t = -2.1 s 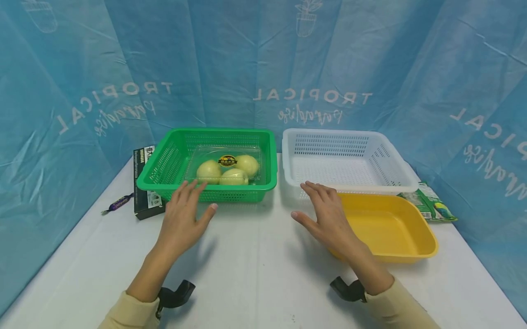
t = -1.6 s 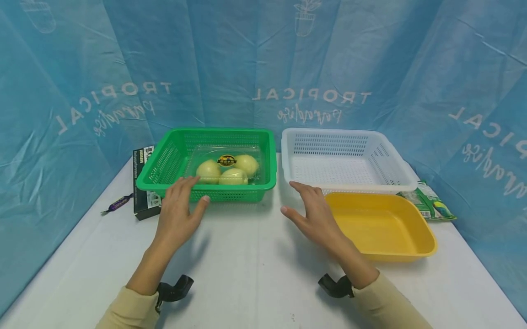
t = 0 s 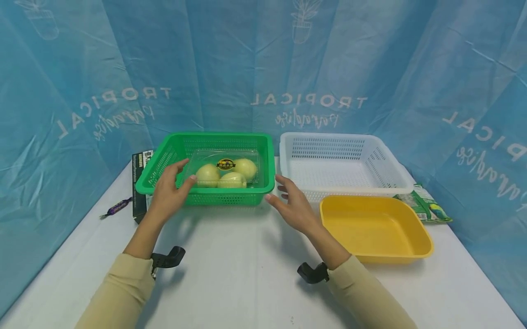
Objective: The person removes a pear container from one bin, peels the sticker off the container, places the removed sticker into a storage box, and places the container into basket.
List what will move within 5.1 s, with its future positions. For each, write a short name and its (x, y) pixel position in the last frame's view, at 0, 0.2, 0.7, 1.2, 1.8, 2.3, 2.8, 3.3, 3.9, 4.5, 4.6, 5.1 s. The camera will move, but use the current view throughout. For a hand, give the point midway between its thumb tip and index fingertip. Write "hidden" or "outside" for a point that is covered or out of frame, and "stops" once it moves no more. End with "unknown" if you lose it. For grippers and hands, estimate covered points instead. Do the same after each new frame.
right hand: (265, 185) (263, 184) (261, 182) (265, 179) (266, 179) (263, 178) (262, 177) (262, 176) (262, 176) (262, 177) (262, 177) (256, 177)

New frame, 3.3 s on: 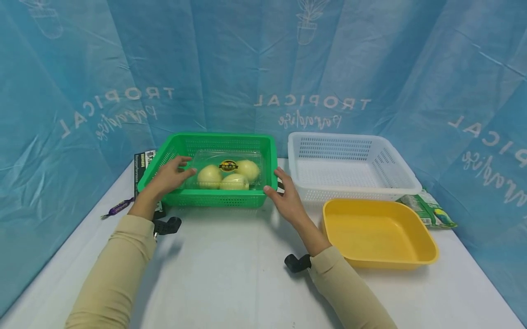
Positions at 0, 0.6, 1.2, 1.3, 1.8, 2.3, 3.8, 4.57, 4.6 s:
right hand: (264, 177) (265, 178) (265, 179) (265, 179) (259, 178) (258, 179) (255, 177) stops

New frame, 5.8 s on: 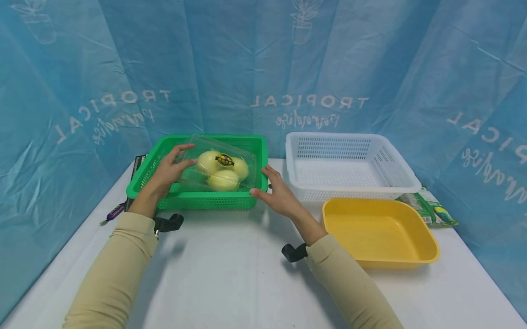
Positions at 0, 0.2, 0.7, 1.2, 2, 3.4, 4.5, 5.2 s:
clear plastic container of pears: (219, 165) (219, 165) (215, 162) (206, 155) (200, 156) (209, 222) (230, 250) (237, 247)
black and gold sticker: (225, 160) (225, 160) (220, 157) (211, 145) (200, 142) (209, 208) (228, 235) (237, 235)
left hand: (190, 152) (190, 151) (183, 147) (167, 137) (145, 144) (147, 213) (175, 235) (189, 236)

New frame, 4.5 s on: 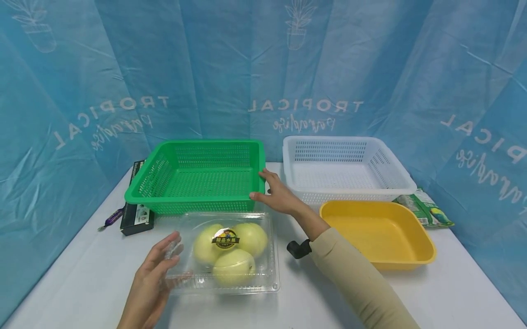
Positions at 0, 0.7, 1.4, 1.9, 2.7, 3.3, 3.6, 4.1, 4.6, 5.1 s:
clear plastic container of pears: (228, 253) (235, 251) (245, 249) (251, 250) (255, 249) stops
black and gold sticker: (226, 239) (234, 238) (245, 238) (250, 237) (254, 236) stops
left hand: (173, 240) (187, 240) (200, 243) (207, 241) (212, 237) stops
right hand: (249, 182) (251, 182) (251, 182) (252, 183) (252, 183) (254, 184) (255, 185) (260, 187) (262, 193) (257, 209)

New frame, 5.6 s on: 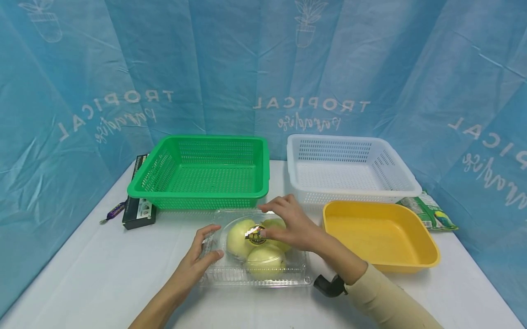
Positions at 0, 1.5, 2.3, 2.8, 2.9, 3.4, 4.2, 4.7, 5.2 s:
black and gold sticker: (257, 235) (259, 235) (258, 236) (258, 237) (258, 237) (259, 236) (261, 235) (267, 228) (292, 220)
right hand: (254, 220) (250, 234) (252, 236) (252, 239) (253, 239) (253, 240) (255, 237) (262, 232) (286, 223)

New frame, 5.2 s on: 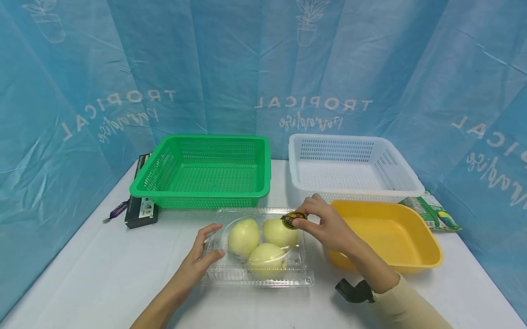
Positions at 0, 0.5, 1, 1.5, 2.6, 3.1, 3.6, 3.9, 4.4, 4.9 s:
black and gold sticker: (293, 219) (319, 217) (345, 217) (364, 220) (371, 227) (370, 233) (369, 236) stops
right hand: (288, 223) (313, 221) (339, 221) (359, 225) (366, 229) (364, 235) (363, 238) (362, 239) (361, 239) (359, 234)

